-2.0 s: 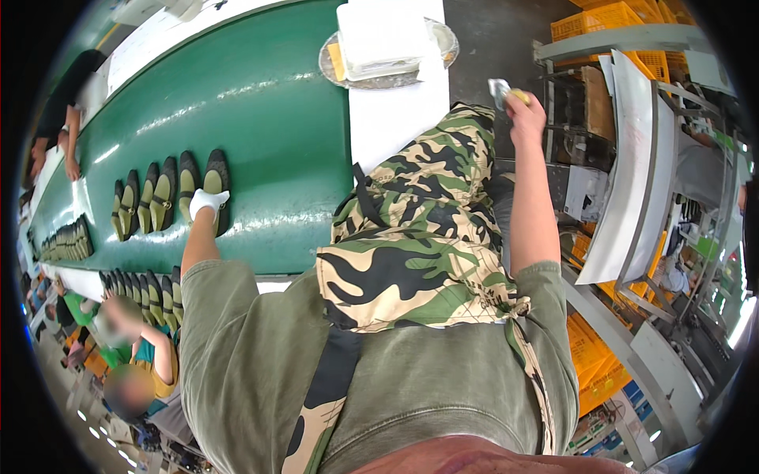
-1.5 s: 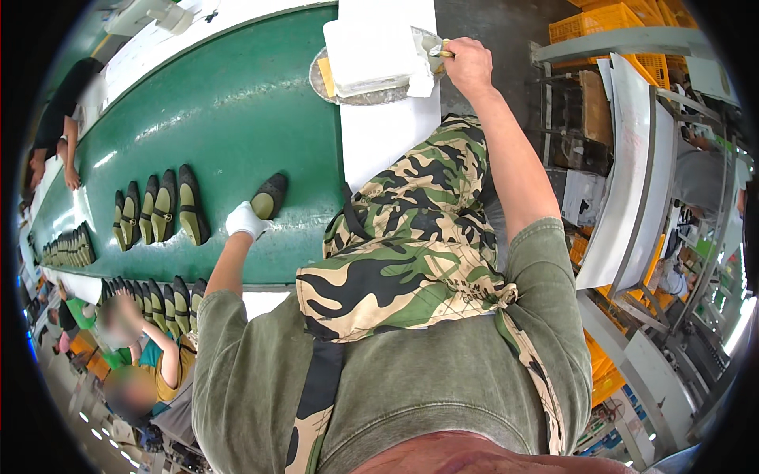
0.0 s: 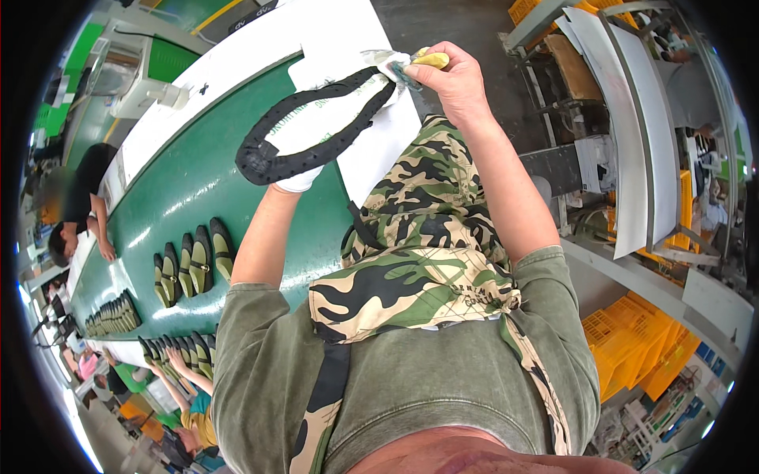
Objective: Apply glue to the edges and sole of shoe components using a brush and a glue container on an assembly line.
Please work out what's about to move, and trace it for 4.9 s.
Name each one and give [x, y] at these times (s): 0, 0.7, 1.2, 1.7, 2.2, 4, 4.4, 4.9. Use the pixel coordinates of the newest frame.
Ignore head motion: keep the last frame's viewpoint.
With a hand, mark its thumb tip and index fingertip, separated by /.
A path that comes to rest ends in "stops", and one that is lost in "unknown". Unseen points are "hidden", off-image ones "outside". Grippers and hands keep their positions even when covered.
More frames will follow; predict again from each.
yellow-handled glue brush: [413, 64] [454, 88] [492, 37] [490, 55] [500, 150] [516, 130] [521, 134] [530, 141]
olive and black strap shoe: [314, 123] [385, 117] [438, 106] [437, 130] [423, 112] [620, 44] [632, 46] [652, 49]
olive and black strap shoe: [223, 249] [223, 249] [223, 249] [223, 249] hidden hidden hidden [239, 246]
left hand: [346, 139]/[323, 97] [403, 127]/[405, 88] [429, 161]/[438, 111] [418, 111]/[435, 94] [410, 77]/[427, 65] [629, 32]/[627, 23] [469, 92]/[481, 71] [247, 255]/[223, 253]
right hand: [410, 68]/[419, 60] [447, 90]/[462, 81] [490, 40]/[506, 34] [486, 60]/[504, 57] [497, 165]/[514, 151] [515, 129]/[517, 131] [524, 135]/[523, 136] [539, 139]/[534, 140]

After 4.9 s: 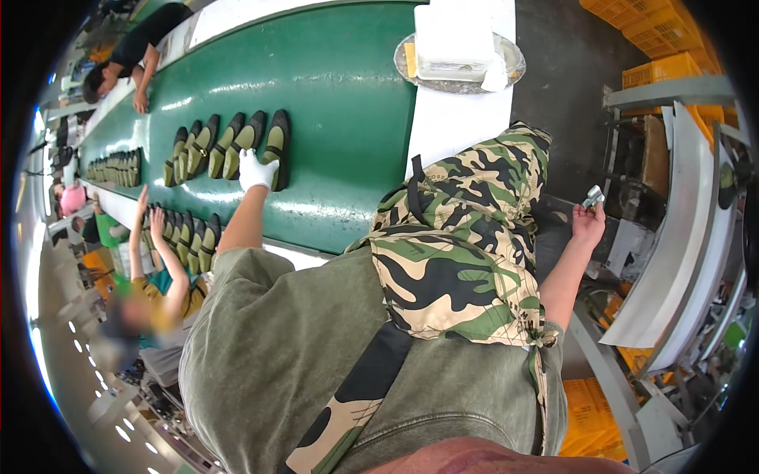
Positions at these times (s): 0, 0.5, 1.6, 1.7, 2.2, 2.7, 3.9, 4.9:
yellow-handled glue brush: [593, 199] [599, 162] [543, 98] [550, 98] [564, 89] [611, 79] [574, 184] [580, 187]
olive and black strap shoe: [276, 149] [289, 149] [455, 104] [459, 98] [490, 93] [518, 102] [518, 125] hidden
left hand: [279, 161]/[256, 149] [300, 144]/[285, 148] [482, 121]/[499, 86] [481, 122]/[491, 85] [501, 130]/[502, 78] [500, 153]/[509, 99] [530, 115]/[542, 98] unknown
right hand: [601, 202]/[597, 200] [608, 165]/[606, 164] [539, 95]/[548, 96] [542, 93]/[554, 94] [558, 83]/[568, 82] [605, 76]/[617, 77] [564, 192]/[579, 191] [579, 185]/[582, 189]

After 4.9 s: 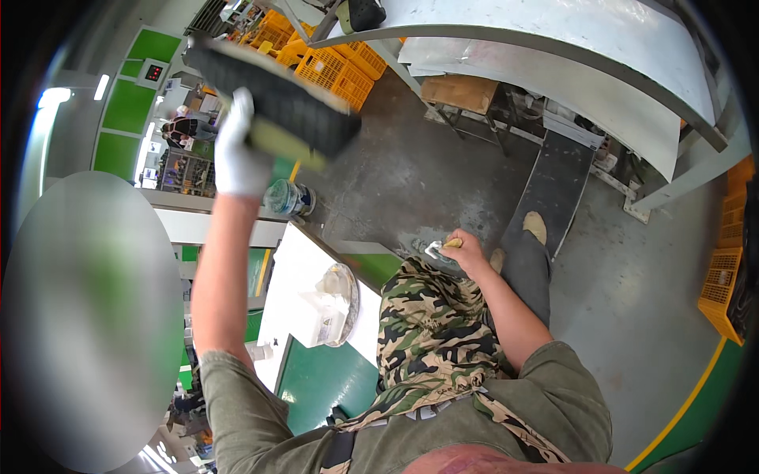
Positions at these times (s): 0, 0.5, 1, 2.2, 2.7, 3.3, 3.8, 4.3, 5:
yellow-handled glue brush: [442, 246] [442, 231] [457, 224] [439, 227] [357, 287] [335, 310] [310, 330] [292, 341] [300, 331]
olive and black strap shoe: [349, 430] [349, 430] [349, 430] [369, 418] [335, 362] [342, 345] [343, 340] [341, 335] [337, 336]
left hand: [262, 114]/[260, 91] outside [355, 198]/[352, 172] [365, 415]/[364, 424] [325, 373]/[324, 361] [334, 353]/[321, 339] [338, 348]/[320, 334] [348, 353]/[325, 333] [315, 356]/[331, 335]
right hand: [439, 248]/[446, 243] [442, 235]/[450, 231] [459, 226]/[464, 221] [439, 222]/[440, 221] [355, 289]/[359, 282] [330, 313]/[335, 307] [306, 334]/[311, 327] [288, 345]/[293, 337] [299, 335]/[301, 325]

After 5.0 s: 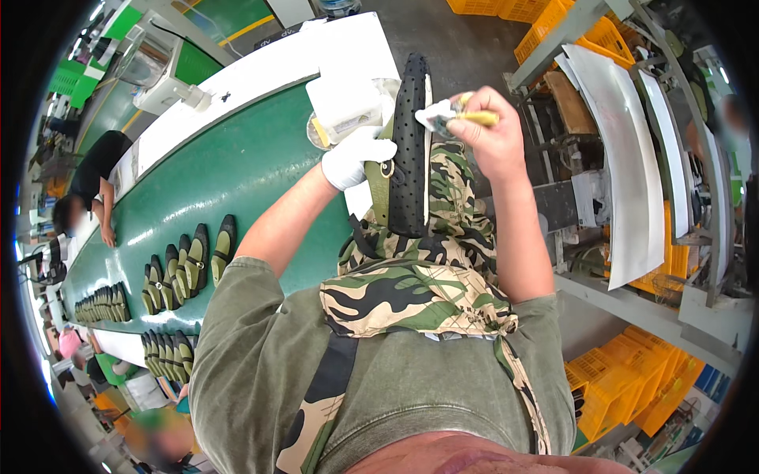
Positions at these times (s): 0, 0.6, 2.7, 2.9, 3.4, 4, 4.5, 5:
yellow-handled glue brush: [454, 116] [453, 142] [515, 165] [515, 175] [503, 159] [415, 93] [408, 98] [410, 91]
olive and black strap shoe: [224, 248] [224, 248] [224, 248] [224, 248] [240, 246] [252, 246] [284, 226] [286, 223]
left hand: [395, 148]/[414, 143] [397, 127]/[414, 118] [695, 147]/[704, 139] [507, 110]/[519, 89] [243, 249]/[227, 248] [262, 255]/[245, 256] [293, 243]/[274, 238] [280, 214]/[282, 218]
right hand: [450, 119]/[467, 114] [448, 148]/[468, 147] [516, 166]/[517, 168] [518, 172]/[518, 174] [507, 158]/[508, 156] [419, 94]/[420, 88] [416, 96]/[411, 94] [416, 96]/[417, 93]

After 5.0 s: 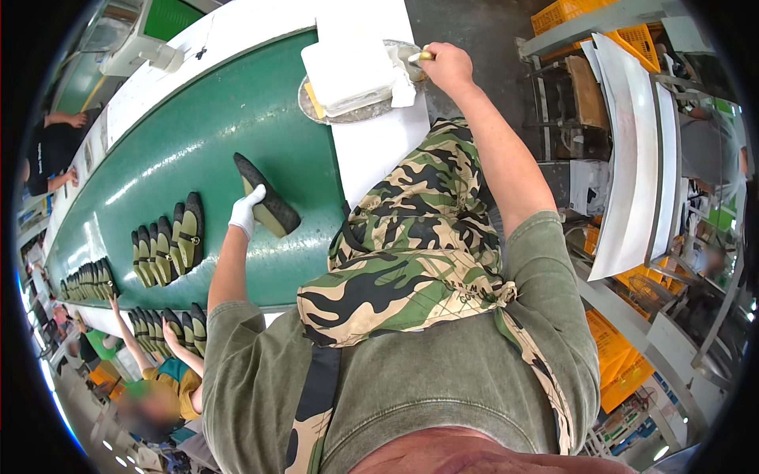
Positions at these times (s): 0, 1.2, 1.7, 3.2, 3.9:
yellow-handled glue brush: [419, 56] [455, 96] [487, 107] [491, 173] [537, 187]
olive and black strap shoe: [268, 197] [362, 147] [414, 130] [455, 158] [551, 166]
left hand: [261, 187]/[263, 189] [394, 147]/[408, 113] [432, 164]/[432, 111] [429, 112]/[443, 93] [498, 102]/[499, 89]
right hand: [425, 63]/[427, 59] [448, 95]/[460, 92] [479, 107]/[495, 95] [483, 183]/[501, 177] [531, 193]/[541, 192]

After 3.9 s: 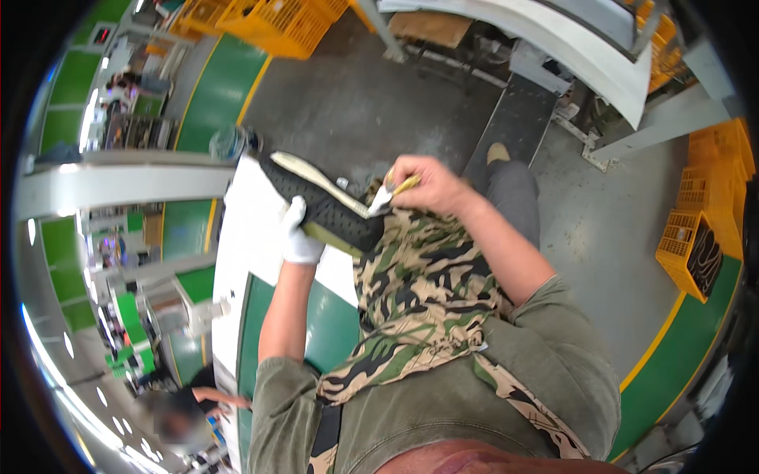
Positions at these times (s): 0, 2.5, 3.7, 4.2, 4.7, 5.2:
yellow-handled glue brush: [393, 192] [454, 135] [309, 191] [312, 195] [322, 180] [318, 171]
olive and black strap shoe: [315, 386] [315, 386] [328, 370] [344, 353] [352, 356] [293, 321]
left hand: [298, 201]/[313, 175] [333, 135]/[314, 92] [334, 369]/[327, 376] [354, 359]/[345, 361] [359, 361]/[349, 364] [284, 331]/[290, 310]
right hand: [395, 202]/[404, 188] [450, 129]/[453, 130] [311, 187]/[309, 187] [314, 189]/[311, 192] [321, 182]/[325, 172] [317, 170]/[318, 166]

